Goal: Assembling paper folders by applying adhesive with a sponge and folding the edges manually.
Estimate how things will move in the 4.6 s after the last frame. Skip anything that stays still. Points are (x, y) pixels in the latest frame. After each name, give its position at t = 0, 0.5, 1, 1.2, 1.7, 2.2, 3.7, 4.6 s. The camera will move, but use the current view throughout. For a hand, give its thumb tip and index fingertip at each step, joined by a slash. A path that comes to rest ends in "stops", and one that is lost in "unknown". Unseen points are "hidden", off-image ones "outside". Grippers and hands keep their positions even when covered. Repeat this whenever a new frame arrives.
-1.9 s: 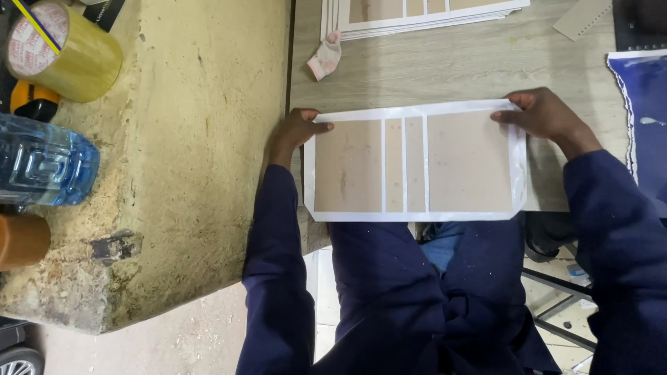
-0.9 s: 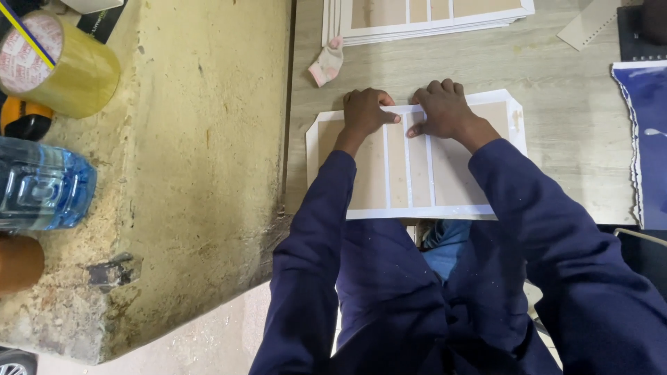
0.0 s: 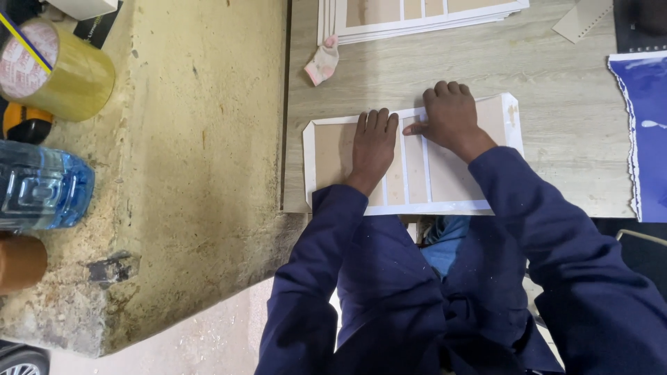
small white and pink sock: (322, 63) (322, 63) (322, 63) (322, 63) (322, 63) (322, 63) (392, 110) (461, 99)
left hand: (389, 129)/(393, 117) (387, 137)/(393, 121) (388, 135)/(395, 122) (388, 135)/(397, 120) (373, 130)/(363, 123) (358, 136)/(346, 118) (350, 133)/(349, 122) (346, 135)/(347, 123)
right hand: (409, 127)/(429, 101) (409, 128)/(426, 104) (409, 128)/(417, 110) (412, 130)/(420, 126) (425, 128)/(444, 109) (445, 121)/(470, 97) (397, 116)/(402, 114) (468, 105)/(467, 106)

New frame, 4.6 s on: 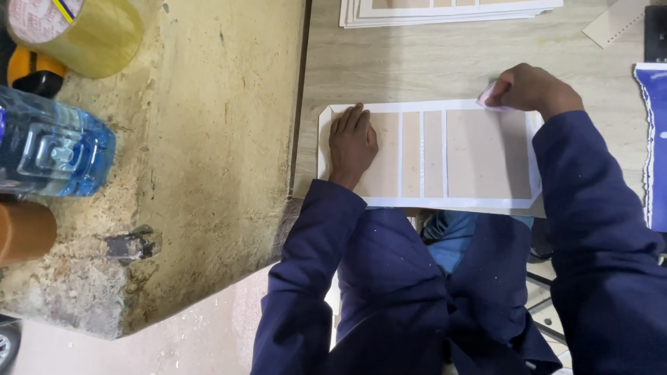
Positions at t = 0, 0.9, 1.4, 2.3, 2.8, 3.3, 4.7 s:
brown cardboard folder cover with white paper edges: (429, 155) (427, 154) (430, 156) (416, 197) (417, 194) (428, 206) (449, 153)
small white and pink sock: (490, 97) (451, 103) (431, 106) (530, 42) stops
left hand: (366, 125)/(368, 112) (374, 131)/(374, 118) (362, 119)/(369, 130) (346, 205)/(337, 200) (372, 207)/(350, 204) (380, 199)/(375, 197) (355, 114)/(357, 109)
right hand: (494, 104)/(492, 104) (352, 101)/(349, 104) (436, 117)/(439, 112) (459, 160)/(467, 160) (436, 147)/(451, 126) (423, 165)/(414, 70) (532, 121)/(529, 106)

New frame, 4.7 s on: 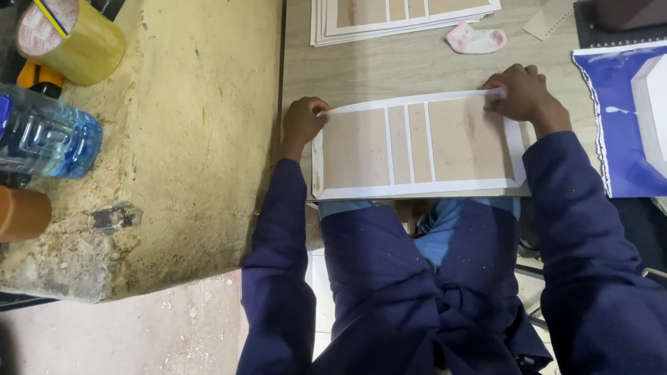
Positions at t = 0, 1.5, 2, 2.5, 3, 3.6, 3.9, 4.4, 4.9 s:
small white and pink sock: (476, 40) (476, 40) (476, 40) (476, 40) (476, 40) (461, 34) (388, 98) (400, 89) (480, 99)
left hand: (328, 117)/(329, 112) (397, 127)/(393, 104) (392, 125)/(387, 114) (375, 125)/(359, 114) (356, 128)/(343, 107) (355, 126)/(341, 115) (355, 127)/(344, 117) (354, 129)/(343, 118) (349, 126)/(344, 116)
right hand: (487, 106)/(483, 93) (412, 122)/(415, 101) (404, 119)/(422, 114) (416, 115)/(445, 99) (442, 114)/(467, 90) (459, 57)/(457, 60) (393, 112)/(393, 108) (402, 91)/(403, 88) (487, 107)/(485, 109)

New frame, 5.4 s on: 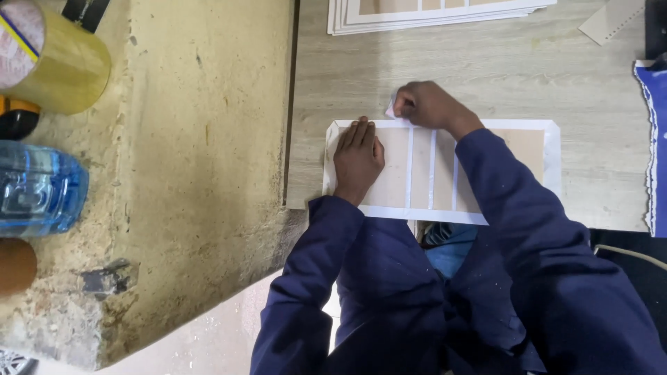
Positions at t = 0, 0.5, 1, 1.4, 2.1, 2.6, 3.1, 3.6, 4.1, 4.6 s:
brown cardboard folder cover with white paper edges: (439, 170) (440, 169) (442, 176) (432, 198) (412, 208) (411, 213) stops
small white and pink sock: (393, 107) (357, 116) (519, 74) (538, 73) stops
left hand: (374, 138)/(372, 125) (379, 139)/(376, 143) (390, 178)/(375, 211) (348, 219)/(339, 214) (349, 126)/(357, 117) (346, 134)/(347, 129) (343, 136)/(344, 131) (337, 139)/(345, 127) (338, 143)/(347, 129) (340, 136)/(348, 142)
right hand: (397, 114)/(397, 112) (361, 124)/(364, 121) (539, 98)/(521, 64) (418, 155)/(432, 136) (470, 103)/(459, 98) (458, 106)/(465, 100) (463, 102)/(458, 108) (464, 102)/(461, 110) (464, 104)/(462, 113) (463, 108)/(461, 117)

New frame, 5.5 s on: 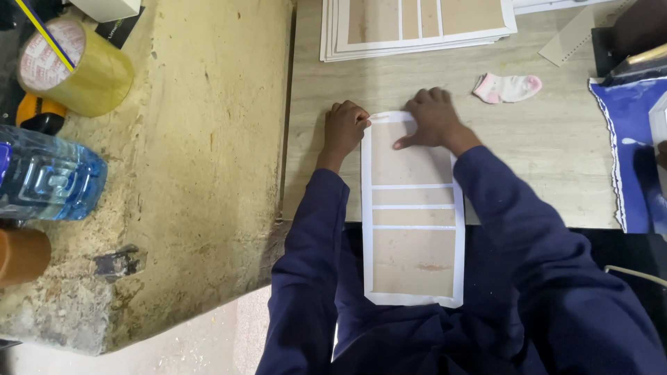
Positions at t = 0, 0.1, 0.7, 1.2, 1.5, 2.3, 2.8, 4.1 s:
brown cardboard folder cover with white paper edges: (413, 206) (413, 204) (410, 207) (411, 209) (411, 207) (411, 207) (409, 207) (425, 195)
small white and pink sock: (508, 87) (508, 87) (508, 87) (508, 87) (508, 87) (430, 121) (354, 124) hidden
left hand: (368, 122)/(367, 120) (368, 122)/(370, 121) (376, 142)/(379, 126) (372, 143)/(379, 136) (372, 144)/(383, 127) (368, 148)/(381, 133) (367, 150)/(377, 153) (340, 148)/(348, 145)
right hand: (396, 146)/(406, 113) (381, 146)/(390, 122) (387, 146)/(390, 145) (402, 145)/(430, 129) (431, 140)/(432, 136) (444, 123)/(438, 124) (364, 124)/(363, 123) (594, 105)/(594, 72)

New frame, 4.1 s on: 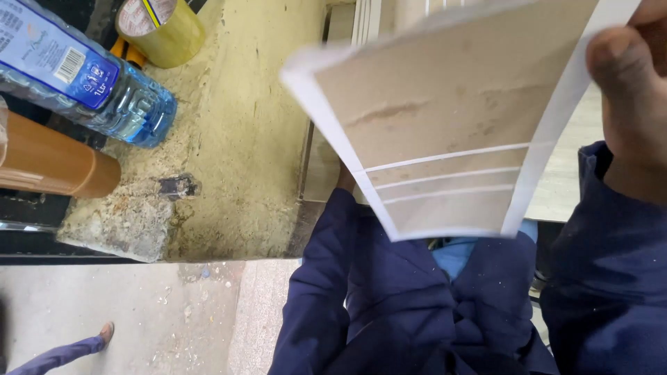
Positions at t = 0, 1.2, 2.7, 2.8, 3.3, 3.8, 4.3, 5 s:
brown cardboard folder cover with white paper edges: (446, 167) (437, 202) (439, 206) (438, 205) (432, 205) (425, 206) stops
left hand: (364, 134)/(372, 131) (387, 121)/(390, 113) (384, 133)/(387, 129) (381, 132)/(385, 129) (389, 128)/(390, 126) (384, 135)/(392, 132) (396, 149)/(400, 127) (394, 150)/(406, 130)
right hand: (607, 44)/(608, 26) (491, 109)/(493, 105) (493, 117)/(489, 125) (490, 116)/(485, 124) (462, 123)/(462, 119) (405, 150)/(411, 132) (406, 150)/(411, 143) (418, 117)/(426, 116)

